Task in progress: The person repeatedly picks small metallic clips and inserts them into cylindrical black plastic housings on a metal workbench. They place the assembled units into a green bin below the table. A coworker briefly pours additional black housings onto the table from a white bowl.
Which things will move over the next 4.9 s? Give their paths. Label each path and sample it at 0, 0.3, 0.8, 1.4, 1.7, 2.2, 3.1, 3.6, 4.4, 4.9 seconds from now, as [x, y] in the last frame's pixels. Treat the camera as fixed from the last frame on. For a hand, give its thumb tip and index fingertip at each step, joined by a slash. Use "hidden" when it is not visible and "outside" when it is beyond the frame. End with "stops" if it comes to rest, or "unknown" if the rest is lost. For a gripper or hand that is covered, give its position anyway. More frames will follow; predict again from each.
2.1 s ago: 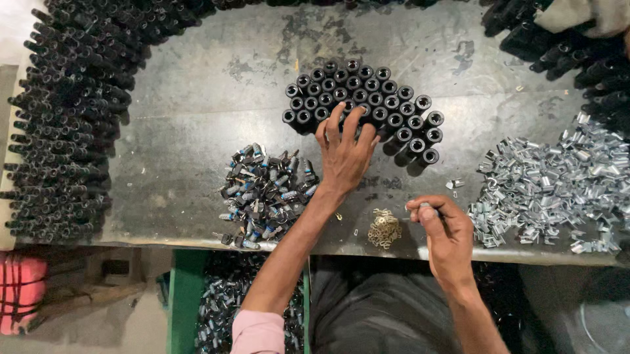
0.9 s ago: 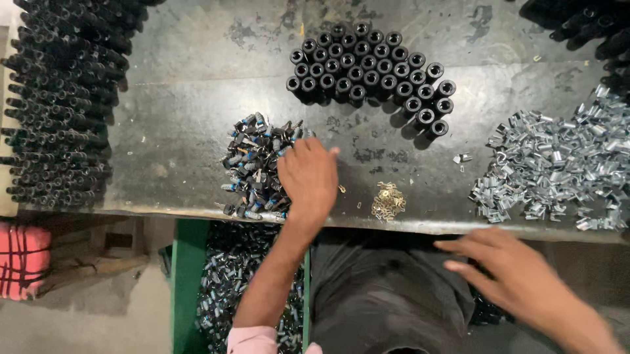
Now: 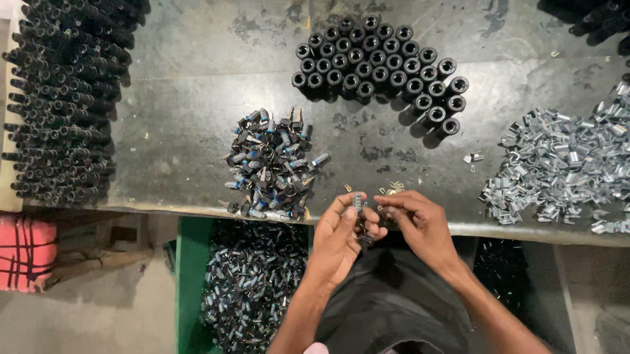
black cylindrical housing: [365, 90] [365, 90] [365, 90] [365, 90] [371, 88] [388, 182] [364, 173] [353, 169] stops
gray lock core with key: [358, 205] [362, 207] [373, 211] [392, 213] [452, 189] [412, 185] [401, 204] [348, 207] [395, 221] [399, 221]
left hand: [348, 207]/[360, 200] [357, 212]/[365, 204] [360, 211]/[370, 212] [381, 214]/[384, 219] [379, 119]/[369, 107] [388, 192]/[385, 166] [380, 209]/[367, 177] [344, 208]/[353, 205] [388, 228]/[393, 216] [393, 227]/[400, 217]
right hand: [392, 211]/[381, 200] [385, 209]/[386, 205] [391, 208]/[389, 199] [392, 214]/[382, 205] [455, 195]/[437, 182] [420, 195]/[413, 178] [410, 214]/[415, 205] [411, 177]/[386, 164] [409, 231]/[412, 223] [409, 232]/[415, 222]

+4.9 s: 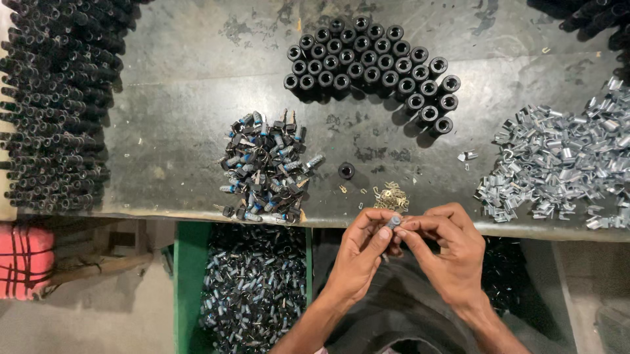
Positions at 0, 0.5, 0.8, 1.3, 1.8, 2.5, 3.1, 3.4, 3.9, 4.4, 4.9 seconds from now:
black cylindrical housing: [346, 170] [346, 170] [346, 170] [346, 170] [346, 170] [346, 170] [346, 170] [350, 191] [366, 216] hidden hidden
gray lock core with key: [393, 223] [397, 227] [401, 238] [329, 213] [354, 221] [369, 224] [407, 226] [389, 210] [383, 220] hidden hidden
left hand: [387, 229]/[394, 219] [390, 233]/[400, 224] [390, 238]/[404, 235] [317, 222]/[328, 212] [343, 229]/[350, 223] [361, 233]/[366, 224] [373, 219]/[352, 200] [361, 195]/[348, 175] [368, 216]/[376, 198] [428, 294]/[433, 256] [317, 174]/[309, 168]
right hand: [403, 233]/[409, 224] [409, 238]/[416, 231] [409, 245]/[418, 239] [359, 227]/[366, 200] [377, 229]/[377, 223] [387, 229]/[389, 221] [417, 224]/[399, 220] [398, 213]/[384, 203] [383, 231]/[385, 220] [462, 278]/[456, 246] [356, 222]/[368, 190]

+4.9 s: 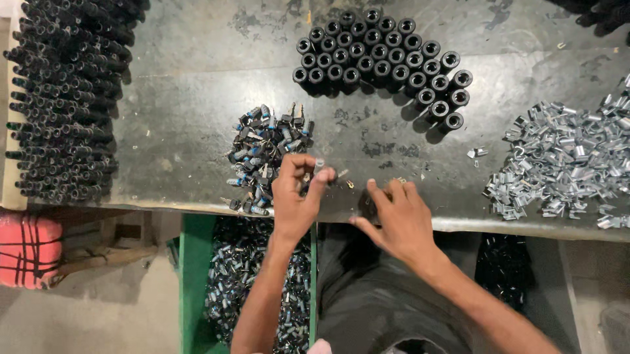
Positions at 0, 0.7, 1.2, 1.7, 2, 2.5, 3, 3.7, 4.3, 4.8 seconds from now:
black cylindrical housing: [350, 76] [350, 76] [350, 76] [367, 140] [377, 183] [377, 209] hidden hidden hidden hidden
gray lock core with key: [321, 167] [370, 207] [399, 202] [417, 190] [396, 192] [397, 214] hidden hidden hidden hidden
gray lock core with key: hidden hidden hidden hidden hidden hidden hidden hidden [351, 196] [375, 202]
left hand: [323, 171]/[316, 166] [361, 215]/[370, 208] [394, 207]/[392, 204] [378, 146]/[367, 131] [379, 196]/[381, 171] [374, 205]/[385, 184] [371, 215]/[380, 198] [310, 129]/[308, 125] [342, 201]/[348, 193] [369, 210]/[373, 203]
right hand: [361, 220]/[374, 188] [385, 206]/[386, 198] [406, 202]/[397, 192] [411, 190]/[401, 182] [404, 203]/[402, 188] [393, 222]/[394, 210] [396, 229]/[387, 220] [404, 210]/[399, 194] [380, 221]/[380, 213] [390, 208]/[393, 202]

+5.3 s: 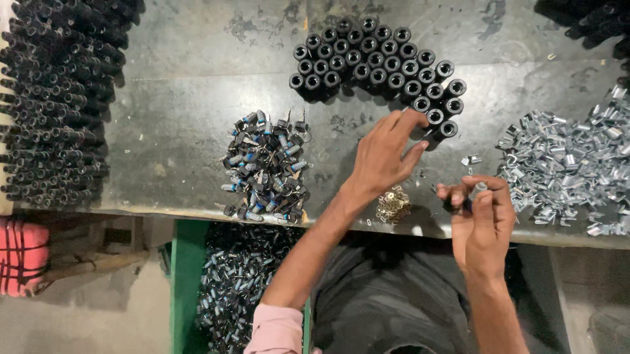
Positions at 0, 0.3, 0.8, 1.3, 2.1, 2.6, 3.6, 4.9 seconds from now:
black cylindrical housing: [434, 117] [433, 130] [381, 209] [388, 221] hidden hidden hidden hidden
black cylindrical housing: [421, 104] [421, 104] [421, 104] [421, 104] [421, 104] [421, 104] [421, 104] [396, 198]
gray lock core with key: [478, 189] [452, 184] [390, 211] [399, 222] hidden hidden hidden hidden
gray lock core with key: hidden hidden hidden hidden hidden hidden [365, 205] [405, 202]
left hand: [422, 148]/[421, 128] [427, 152]/[429, 137] [382, 212]/[390, 194] [375, 225]/[380, 211] [396, 278]/[394, 258] [295, 166]/[294, 159] [358, 208]/[361, 201] [396, 201]/[404, 188]
right hand: [480, 198]/[466, 188] [456, 184]/[445, 174] [399, 225]/[398, 209] [391, 231]/[395, 219] [455, 273]/[449, 242] [362, 220]/[377, 184] [379, 210]/[386, 202] [416, 220]/[414, 205]

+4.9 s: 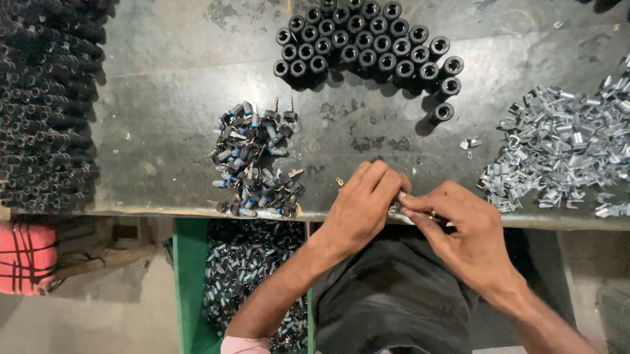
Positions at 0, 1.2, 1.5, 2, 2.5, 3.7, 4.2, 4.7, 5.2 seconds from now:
black cylindrical housing: [443, 112] [443, 112] [443, 112] [443, 112] [443, 112] [410, 209] [500, 272] hidden hidden
gray lock core with key: hidden [350, 204] [374, 211] [376, 214] [404, 214] [427, 213] hidden hidden hidden
left hand: [396, 200]/[404, 188] [346, 213]/[357, 197] [370, 213]/[386, 211] [364, 211]/[379, 211] [390, 212]/[399, 214] [406, 204]/[417, 188] [357, 192]/[341, 187] [280, 138]/[274, 126] [363, 208]/[367, 197]
right hand: [418, 220]/[416, 204] [427, 238]/[423, 221] [433, 229]/[439, 219] [394, 220]/[397, 212] [411, 221]/[419, 210] [418, 213]/[423, 204] [524, 268]/[519, 238] [424, 202]/[402, 182] [431, 236]/[431, 225]

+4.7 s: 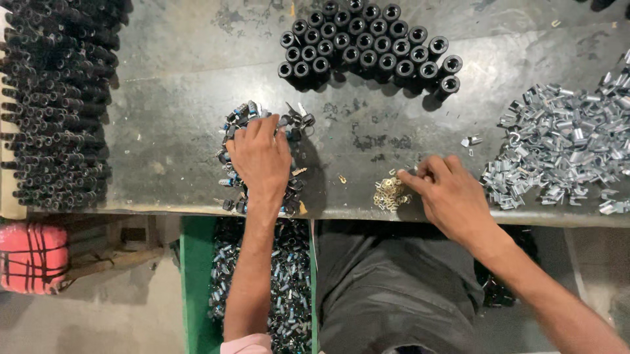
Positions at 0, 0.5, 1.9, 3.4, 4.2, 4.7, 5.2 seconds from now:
black cylindrical housing: [428, 71] [428, 71] [417, 153] [381, 216] [365, 201] [345, 193] [311, 183]
gray lock core with key: hidden [368, 189] [448, 183] [394, 220] [382, 200] [380, 191] [330, 182]
left hand: [281, 132]/[275, 120] [364, 199]/[368, 188] [413, 166]/[417, 142] [374, 210]/[382, 199] [379, 210]/[381, 190] [344, 192]/[362, 186] [333, 186]/[328, 170]
right hand: [427, 192]/[403, 172] [434, 226]/[434, 215] [455, 194]/[439, 178] [391, 224]/[391, 209] [398, 202]/[389, 192] [390, 204]/[394, 193] [373, 217]/[378, 187]

